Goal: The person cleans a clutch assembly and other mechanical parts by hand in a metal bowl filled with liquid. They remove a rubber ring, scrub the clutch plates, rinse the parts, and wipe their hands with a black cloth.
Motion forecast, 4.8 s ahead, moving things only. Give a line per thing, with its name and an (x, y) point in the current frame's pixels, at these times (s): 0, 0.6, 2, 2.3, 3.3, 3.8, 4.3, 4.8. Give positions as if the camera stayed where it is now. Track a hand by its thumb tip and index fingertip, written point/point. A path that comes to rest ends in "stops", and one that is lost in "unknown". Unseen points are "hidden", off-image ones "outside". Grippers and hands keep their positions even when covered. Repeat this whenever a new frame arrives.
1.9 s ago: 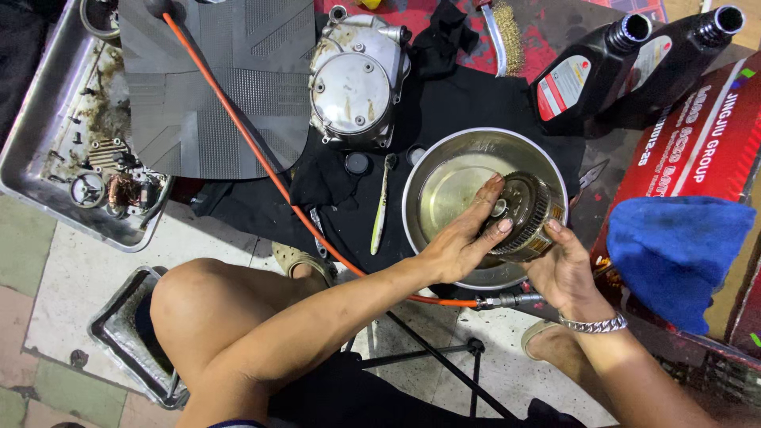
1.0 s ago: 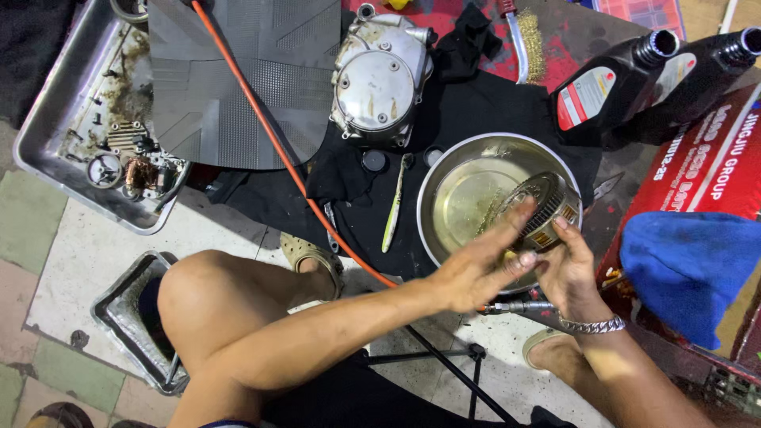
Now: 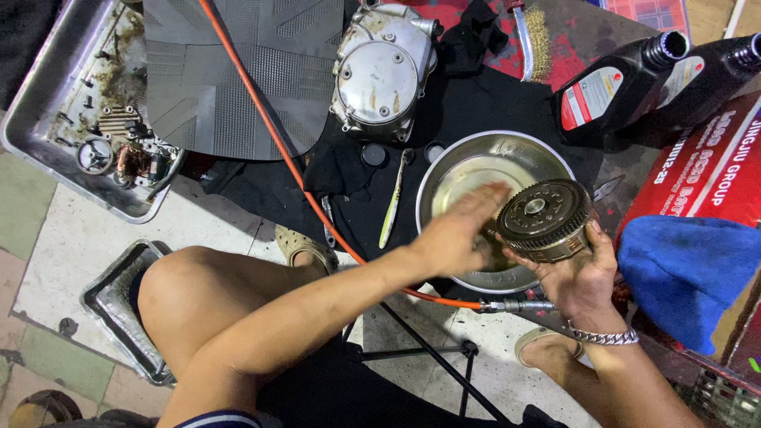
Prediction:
round metal clutch assembly with gear: (546, 221) (543, 228) (526, 227) (535, 221) (558, 216) (551, 220) (534, 221) (545, 221)
left hand: (480, 248)/(506, 188) (474, 287)/(522, 239) (524, 243)/(532, 190) (498, 216)/(496, 208) (471, 242)/(490, 209) (493, 239)/(482, 207) (495, 204)/(496, 179) (498, 222)/(493, 222)
right hand: (594, 223)/(548, 202) (596, 223)/(539, 207) (557, 222)/(528, 212) (550, 228)/(540, 207) (588, 222)/(554, 202) (597, 223)/(554, 203) (571, 224)/(540, 208) (583, 220)/(547, 202)

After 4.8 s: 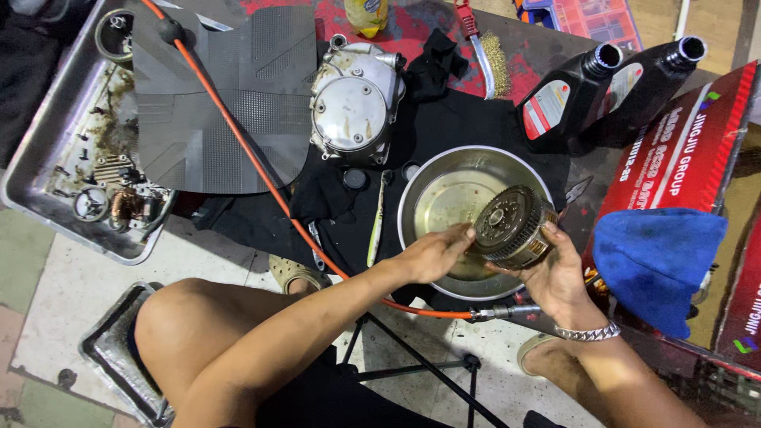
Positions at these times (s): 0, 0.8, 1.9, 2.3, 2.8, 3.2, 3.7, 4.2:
round metal clutch assembly with gear: (515, 227) (519, 216) (505, 224) (503, 217) (439, 124) (342, 90) (352, 77) (352, 77)
left hand: (473, 232)/(470, 233) (502, 268)/(501, 205) (464, 280)/(462, 198) (454, 264)/(455, 217) (459, 265)/(460, 226) (465, 258)/(466, 217) (459, 258)/(462, 216) (468, 197)/(474, 185)
right hand: (549, 223)/(516, 209) (554, 209)/(520, 199) (537, 222)/(513, 212) (538, 212)/(511, 203) (416, 151)/(445, 81) (332, 137)/(331, 44) (341, 71)/(365, 20) (628, 184)/(527, 161)

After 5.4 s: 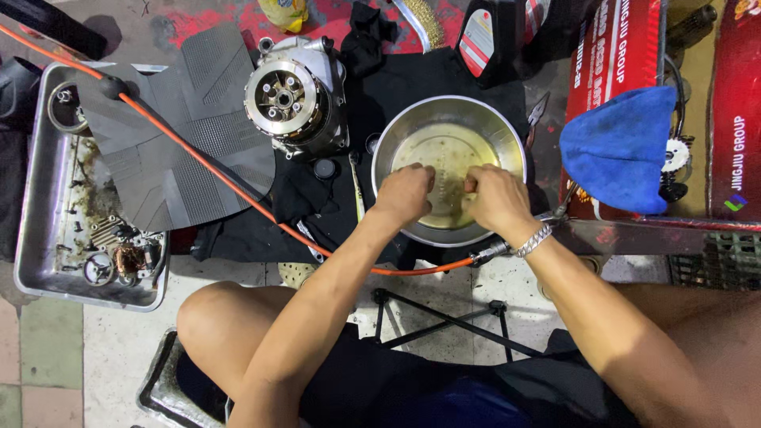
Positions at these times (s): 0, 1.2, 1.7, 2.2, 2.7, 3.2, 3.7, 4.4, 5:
left hand: (421, 202)/(427, 189) (457, 148)/(456, 131) (433, 178)/(448, 162) (421, 186)/(430, 176) (426, 207)/(451, 156) (381, 178)/(432, 167) (391, 191)/(437, 178) (364, 203)/(416, 192) (303, 199)/(292, 186)
right hand: (469, 202)/(472, 191) (457, 182)/(464, 143) (459, 195)/(451, 158) (467, 192)/(468, 180) (451, 208)/(467, 142) (542, 194)/(496, 173) (553, 224)/(496, 196) (501, 226)/(447, 203) (452, 213)/(407, 195)

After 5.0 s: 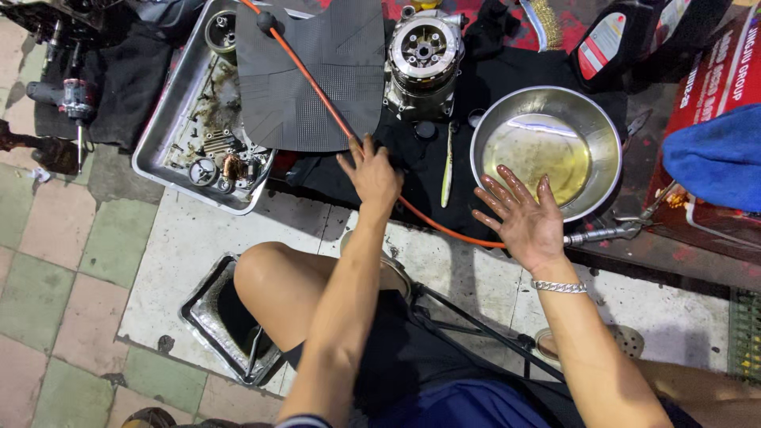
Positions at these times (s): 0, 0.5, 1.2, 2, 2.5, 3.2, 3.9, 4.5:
black wiping cloth: (392, 152) (390, 155) (449, 221) (507, 259) (510, 235) (561, 208) (522, 238) (521, 235)
left hand: (392, 168)/(387, 156) (392, 151)/(390, 145) (445, 157)/(442, 156) (462, 239)/(499, 201) (472, 238)/(508, 205) (486, 281)/(529, 223) (505, 258)/(529, 214) (497, 236)/(510, 211)
right hand: (547, 177)/(498, 169) (572, 186)/(510, 174) (480, 214)/(480, 203) (494, 244)/(495, 227) (503, 203)/(493, 195) (563, 192)/(550, 185) (525, 203)/(509, 201) (555, 207)/(535, 204)

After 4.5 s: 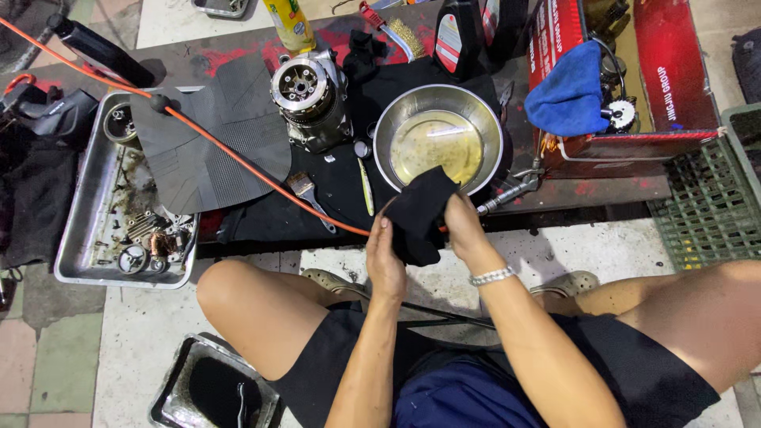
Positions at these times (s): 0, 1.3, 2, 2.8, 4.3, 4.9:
black wiping cloth: (419, 214) (361, 199) (449, 280) (444, 248) (427, 218) (434, 213)
left hand: (391, 217)/(401, 196) (367, 187)/(362, 170) (465, 256)/(455, 257) (397, 205)/(406, 216) (414, 172)/(418, 189) (434, 196)/(449, 192)
right hand: (443, 187)/(429, 190) (587, 176)/(500, 181) (508, 257)/(458, 195) (470, 232)/(458, 233) (450, 295)/(422, 220) (446, 198)/(496, 155)

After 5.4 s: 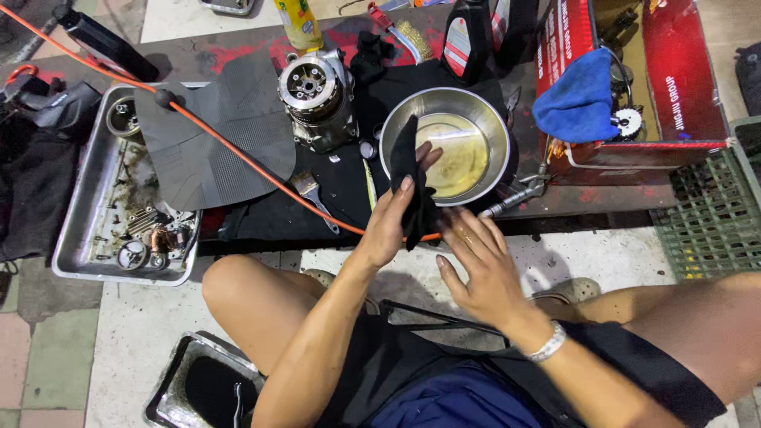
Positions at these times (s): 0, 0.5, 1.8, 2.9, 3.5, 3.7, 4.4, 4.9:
black wiping cloth: (411, 184) (461, 191) (455, 286) (457, 213) (456, 219) (477, 219) (480, 237) (448, 219)
left hand: (411, 175)/(433, 151) (453, 204)/(456, 171) (469, 236)/(470, 236) (422, 199)/(460, 180) (427, 208)/(447, 166) (473, 240)/(461, 181) (476, 235)/(461, 173) (462, 257)/(467, 202)
right hand: (438, 257)/(440, 222) (478, 294)/(439, 291) (478, 298)/(449, 285) (465, 187)/(454, 187) (448, 218)/(448, 192) (485, 197)/(478, 189) (489, 198)/(466, 188) (439, 227)/(463, 199)

